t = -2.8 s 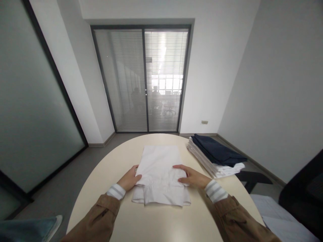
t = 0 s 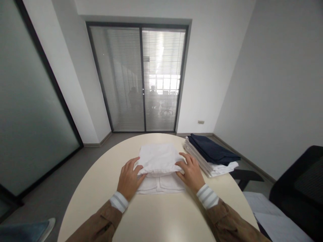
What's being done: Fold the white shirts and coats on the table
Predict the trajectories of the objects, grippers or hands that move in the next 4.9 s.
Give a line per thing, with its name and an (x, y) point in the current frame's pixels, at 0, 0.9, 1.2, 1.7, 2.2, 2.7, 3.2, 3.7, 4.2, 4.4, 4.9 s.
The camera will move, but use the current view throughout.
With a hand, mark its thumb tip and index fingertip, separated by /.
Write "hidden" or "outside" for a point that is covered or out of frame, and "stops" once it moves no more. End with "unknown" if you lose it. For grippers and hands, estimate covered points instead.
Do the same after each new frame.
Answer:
white shirt: (159, 167) (158, 170) (158, 168) (157, 172) (156, 176) (156, 178) (154, 181) (159, 187) (165, 181) (163, 179) (165, 177)
left hand: (145, 173)/(144, 168) (152, 194)/(151, 186) (152, 194)/(158, 180) (156, 187)/(158, 171) (158, 195)/(162, 178) (155, 177)/(157, 168) (144, 164)/(141, 157) (140, 163)/(137, 153) (147, 167)/(146, 159) (146, 164)/(144, 159) (147, 166)/(148, 160)
right hand: (178, 170)/(177, 165) (167, 191)/(164, 187) (160, 177)/(159, 173) (159, 187)/(155, 174) (151, 160)/(154, 152) (157, 157)/(163, 150) (165, 156)/(172, 150) (175, 162)/(176, 154) (177, 161)/(178, 151) (178, 167)/(178, 152) (179, 165)/(176, 158)

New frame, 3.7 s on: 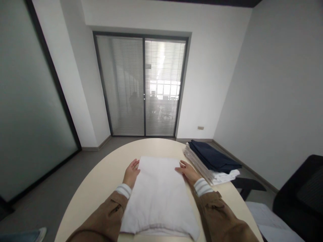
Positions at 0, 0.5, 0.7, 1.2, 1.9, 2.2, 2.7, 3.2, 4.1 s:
white shirt: (159, 195) (166, 189) (164, 187) (165, 184) (161, 185) (161, 187) (161, 187) (161, 187) (162, 190)
left hand: (140, 169)/(138, 158) (148, 174)/(147, 165) (147, 171)/(145, 165) (147, 173)/(148, 166) (141, 168)/(142, 165) (146, 172)/(144, 163) (157, 192)/(156, 175) (156, 191)/(153, 175) (144, 171)/(141, 165)
right hand: (176, 169)/(176, 160) (178, 167)/(179, 157) (179, 174)/(179, 158) (179, 172)/(177, 165) (181, 170)/(182, 172) (172, 167)/(168, 162) (160, 194)/(156, 178) (166, 180)/(168, 170) (180, 181)/(179, 172)

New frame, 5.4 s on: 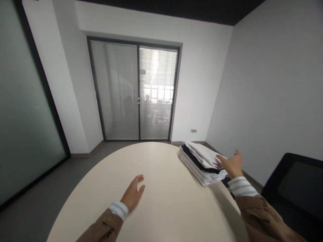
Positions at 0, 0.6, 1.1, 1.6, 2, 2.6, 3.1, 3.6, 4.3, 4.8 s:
left hand: (143, 186)/(143, 177) (144, 188)/(147, 183) (147, 178)/(146, 168) (149, 186)/(146, 173) unknown

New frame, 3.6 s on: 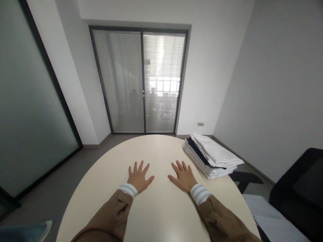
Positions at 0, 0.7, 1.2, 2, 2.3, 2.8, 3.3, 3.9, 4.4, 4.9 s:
white shirt: (216, 151) (216, 151) (216, 151) (197, 132) (168, 148) (157, 173) (148, 186) (131, 181) (121, 187) (145, 186)
navy blue garment: (199, 153) (199, 153) (199, 153) (199, 153) (199, 153) (199, 153) (199, 153) (217, 149) hidden (157, 180)
right hand: (169, 176)/(173, 163) (168, 175)/(172, 163) (198, 155)/(188, 157) (212, 136)/(211, 130) (187, 147)/(184, 141) (164, 175)/(162, 171) (180, 169)/(183, 163) (203, 154)/(207, 149) (201, 145)/(198, 145) (170, 171)/(169, 164)

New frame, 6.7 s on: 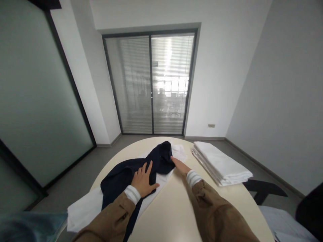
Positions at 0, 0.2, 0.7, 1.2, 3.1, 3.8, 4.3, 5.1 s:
white shirt: (150, 194) (150, 194) (150, 194) (150, 194) (173, 196) (165, 202) (152, 218) (167, 209)
navy blue garment: (135, 175) (134, 175) (128, 180) (129, 182) (145, 187) (150, 176) (151, 169) (145, 194)
left hand: (157, 184)/(151, 161) (152, 180)/(150, 161) (141, 164)/(140, 163) (141, 161)/(140, 163) (130, 180)/(135, 165) (145, 183)/(144, 163) (137, 181)/(142, 169) (154, 177)/(150, 160)
right hand: (170, 156)/(167, 158) (170, 163)/(168, 164) (173, 170)/(170, 168) (165, 175)/(162, 174) (156, 209)/(151, 203) (144, 233)/(140, 215) outside (175, 192)/(172, 187)

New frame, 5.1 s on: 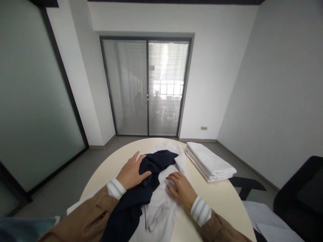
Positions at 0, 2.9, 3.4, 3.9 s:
white shirt: (160, 202) (141, 163) (151, 176) (158, 185)
navy blue garment: (140, 186) (159, 167) stops
right hand: (168, 186)/(165, 182) (181, 134)/(171, 134) (168, 178)/(167, 165) unknown

